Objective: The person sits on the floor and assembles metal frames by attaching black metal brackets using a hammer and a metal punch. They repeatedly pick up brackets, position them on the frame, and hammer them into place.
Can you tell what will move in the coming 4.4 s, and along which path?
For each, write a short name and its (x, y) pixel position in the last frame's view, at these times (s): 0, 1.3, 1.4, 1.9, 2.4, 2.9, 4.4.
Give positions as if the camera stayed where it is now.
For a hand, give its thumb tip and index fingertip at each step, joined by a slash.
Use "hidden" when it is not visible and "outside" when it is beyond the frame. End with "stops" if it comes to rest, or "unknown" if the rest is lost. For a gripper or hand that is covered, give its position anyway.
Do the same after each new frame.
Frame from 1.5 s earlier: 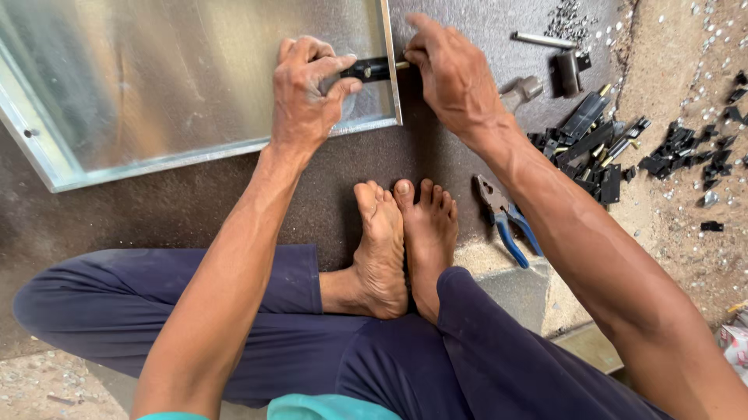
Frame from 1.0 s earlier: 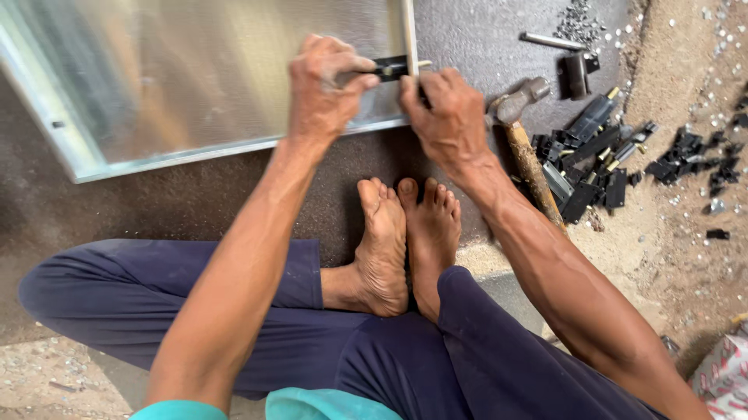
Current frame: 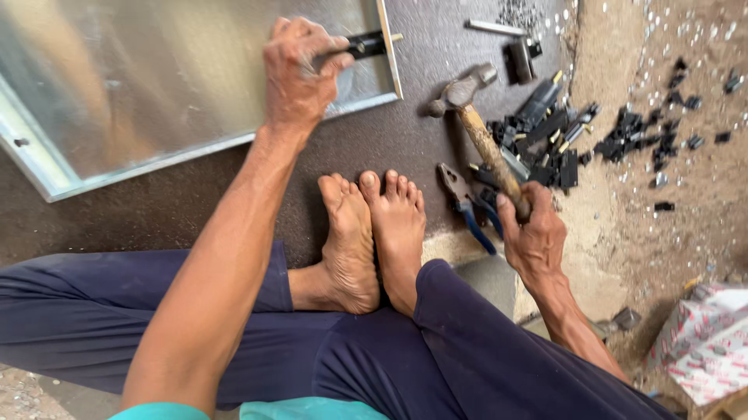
ball-peen hammer with wooden handle: (485, 146) (393, 91) (390, 90) (477, 92) (556, 150) (468, 137) (484, 172)
black bolt latch bracket with brass pin: (365, 45) (354, 48) (352, 50) stops
slim silver steel punch: (497, 28) (497, 28) (497, 28) (497, 28) (515, 37) (346, 13) (502, 210)
thick dark steel cylinder: (520, 62) (520, 62) (520, 62) (520, 62) (520, 62) (520, 62) (491, 60)
left hand: (350, 55)/(346, 44) (350, 53)/(343, 60) (346, 57)/(346, 59) (346, 62)/(346, 47) (480, 42)/(499, 35) (356, 24)/(361, 4) (453, 78)/(467, 52)
right hand: (503, 199)/(525, 190) (444, 151)/(447, 177) (438, 143)/(447, 172) (494, 160)/(482, 187) (538, 214)/(516, 237) (484, 191)/(474, 222) (479, 227)/(469, 246)

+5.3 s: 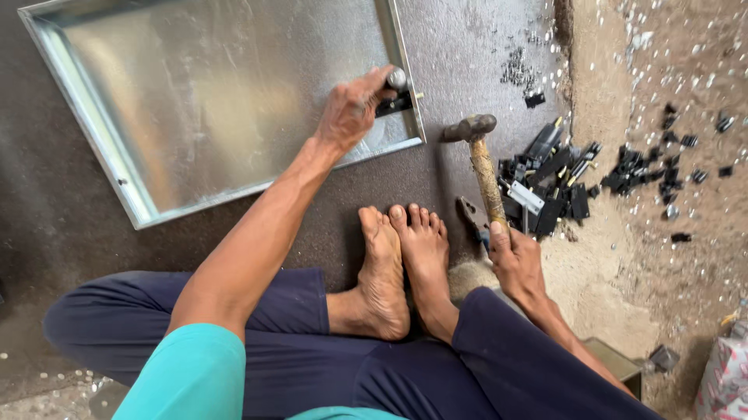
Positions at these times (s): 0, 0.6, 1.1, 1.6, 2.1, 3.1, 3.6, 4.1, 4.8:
shallow galvanized metal tray frame: (228, 93) (228, 93) (228, 93) (233, 83) (227, 85) (243, 114) (243, 111) (239, 106) (225, 106)
ball-peen hammer with wooden handle: (484, 175) (506, 121) (510, 190) (519, 195) (519, 195) (515, 195) (457, 157) (430, 157) (446, 146)
thick dark steel cylinder: (396, 82) (396, 84) (396, 89) (470, 210) stops
small grey metal punch: (359, 107) hidden hidden hidden hidden (344, 150) (348, 152) (348, 157) hidden
left hand: (384, 91)/(395, 71) (384, 105)/(389, 80) (407, 95)/(410, 80) (390, 168)/(360, 117) (364, 169)/(342, 139) (364, 152)/(348, 141) (365, 149)/(353, 150) (357, 149)/(348, 142) (358, 98)/(345, 114)
right hand: (499, 226)/(498, 256) (501, 192)/(493, 214) (527, 238)/(527, 254) (505, 111)/(517, 103) (521, 92)/(521, 92) (520, 224)/(545, 208) (465, 210)/(470, 213) (442, 206)/(444, 229) (458, 206)/(453, 226)

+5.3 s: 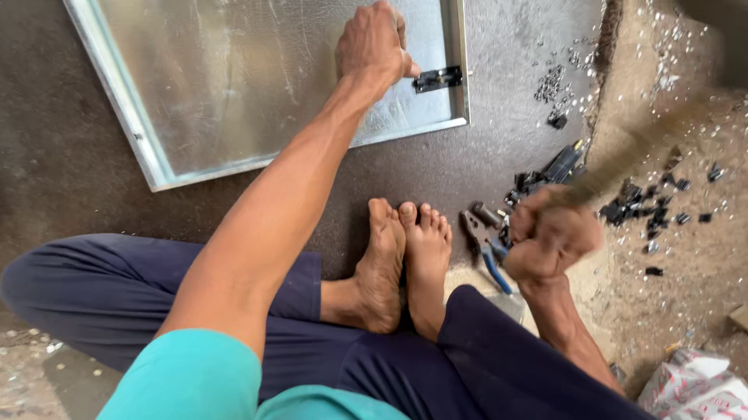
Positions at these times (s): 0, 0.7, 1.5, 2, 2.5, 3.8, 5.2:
shallow galvanized metal tray frame: (275, 58) (281, 46) (295, 84) (308, 119) (299, 95) (306, 77) (306, 77)
ball-peen hammer with wooden handle: (649, 134) (476, 170) (530, 202) stops
black bolt latch bracket with brass pin: (437, 79) (437, 79) (314, 75) (158, 70) (173, 26) (177, 4) (177, 4)
black bolt latch bracket with brass pin: hidden hidden hidden hidden (597, 205) (401, 61) (410, 56)
small grey metal punch: hidden hidden hidden hidden (338, 191) (382, 49) (390, 63)
right hand: (535, 213)/(507, 227) (468, 218)/(465, 225) (446, 173)/(472, 133) (426, 190)/(420, 179) (590, 198)/(603, 197) (543, 85)/(536, 81) (555, 119)/(554, 108)

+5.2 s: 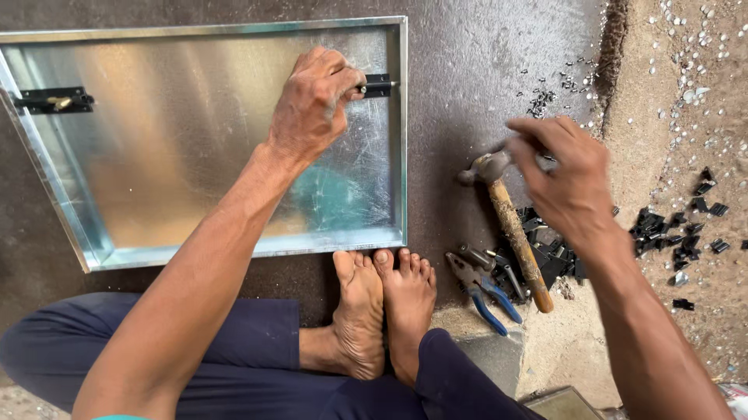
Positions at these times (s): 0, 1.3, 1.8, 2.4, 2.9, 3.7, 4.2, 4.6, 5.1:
ball-peen hammer with wooden handle: (512, 228) (492, 212) (480, 157) (446, 123) (530, 125) (639, 173) (499, 169) (477, 122) (533, 157)
black bolt latch bracket with brass pin: (369, 86) (392, 76) (385, 88) (379, 80) (375, 87) (389, 92) stops
slim silver steel punch: (512, 280) (512, 280) (512, 280) (512, 280) (512, 280) (458, 157) (413, 52) (415, 60) (429, 56)
small grey metal punch: (334, 105) (349, 98) (347, 101) (353, 96) (352, 106) (365, 91) (373, 83) (384, 91) (392, 91)
left hand: (353, 86)/(358, 88) (387, 90)/(383, 77) (383, 90)/(374, 88) (385, 92)/(378, 91) (389, 89)/(379, 78) (486, 226)/(490, 223) (408, 59)/(418, 41) (412, 62)/(421, 47) (406, 81)/(412, 65)
right hand: (513, 141)/(512, 128) (480, 208)/(507, 189) (488, 224)/(485, 226) (457, 183)/(467, 208) (507, 203)/(503, 227) (594, 249)/(572, 266) (511, 237)/(496, 261) (509, 195)/(508, 230) (536, 219)/(527, 245)

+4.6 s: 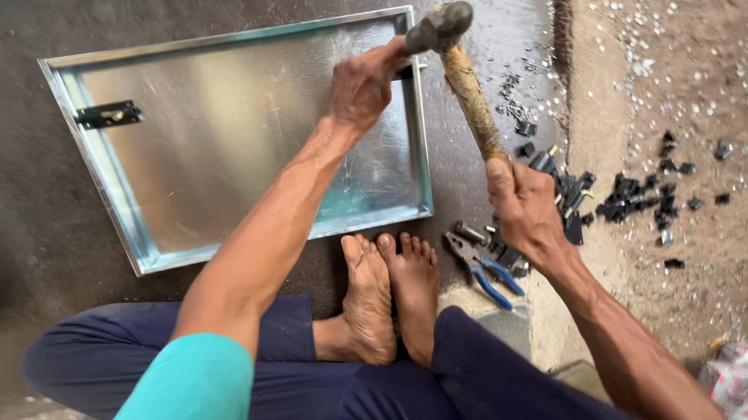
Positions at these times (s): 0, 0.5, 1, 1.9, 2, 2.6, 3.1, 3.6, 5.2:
ball-peen hammer with wooden handle: (470, 99) (524, 131) (509, 182) (540, 81) (710, 134) (509, 224) (502, 233) (487, 191) (444, 129)
black bolt latch bracket with brass pin: (107, 115) (107, 115) (107, 115) (107, 115) (107, 115) (107, 115) (107, 115) (90, 123) (114, 146)
black bolt latch bracket with brass pin: (403, 71) (403, 71) (403, 71) (403, 71) (403, 71) (403, 71) (392, 66) (391, 91) (387, 60)
slim silver steel punch: (408, 49) (425, 43) hidden hidden hidden hidden hidden hidden hidden
thick dark steel cylinder: (470, 233) (470, 233) (434, 135) (394, 45) (403, 47) (502, 122) stops
small grey metal punch: (380, 82) (389, 79) (379, 80) (363, 82) (369, 83) hidden hidden hidden hidden
left hand: (404, 52)/(411, 38) (401, 69)/(405, 53) (426, 143)/(427, 135) (389, 50)/(398, 29) (386, 52)/(401, 32) (383, 91)/(366, 64) (365, 88)/(353, 76) (322, 248)/(309, 242) (365, 37)/(359, 25)
right hand: (507, 158)/(508, 194) (533, 185)/(527, 213) (521, 227)/(517, 256) (509, 179)/(497, 188) (600, 189)/(558, 180) (538, 251)/(554, 249) (511, 114)/(512, 110) (490, 173)/(492, 173) (447, 194)/(448, 216)

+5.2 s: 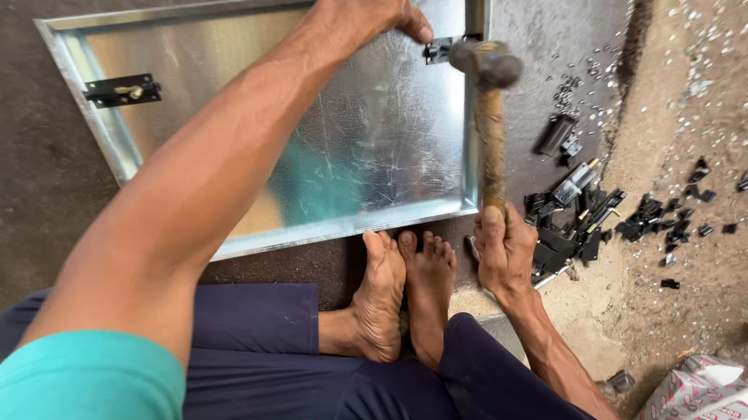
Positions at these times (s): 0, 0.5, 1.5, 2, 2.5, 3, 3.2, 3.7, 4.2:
shallow galvanized metal tray frame: (280, 128) (280, 128) (280, 128) (280, 128) (280, 128) (292, 151) (292, 157) (296, 243) hidden
ball-peen hammer with wooden handle: (491, 140) (495, 137) (541, 134) (525, 133) (680, 171) (552, 127) (555, 90) (526, 196) hidden
black bolt latch bracket with brass pin: (122, 91) (122, 91) (122, 91) (122, 91) (122, 91) (122, 91) (122, 91) (164, 68) hidden
black bolt latch bracket with brass pin: (446, 49) (446, 49) (446, 49) (446, 49) (446, 49) (446, 49) (446, 49) (474, 165) hidden
left hand: (429, 25)/(424, 9) (436, 34)/(433, 27) (439, 49)/(425, 5) (437, 59)/outside (436, 52)/outside (457, 65)/(433, 27) (456, 52)/(423, 15) (283, 227)/(287, 222) unknown
right hand: (490, 211)/(481, 231) (495, 207)/(486, 234) (526, 223)/(506, 240) (517, 220)/(495, 236) (595, 219)/(556, 215) (553, 197)/(545, 222) (550, 154)/(567, 164) (414, 258)/(416, 238) unknown

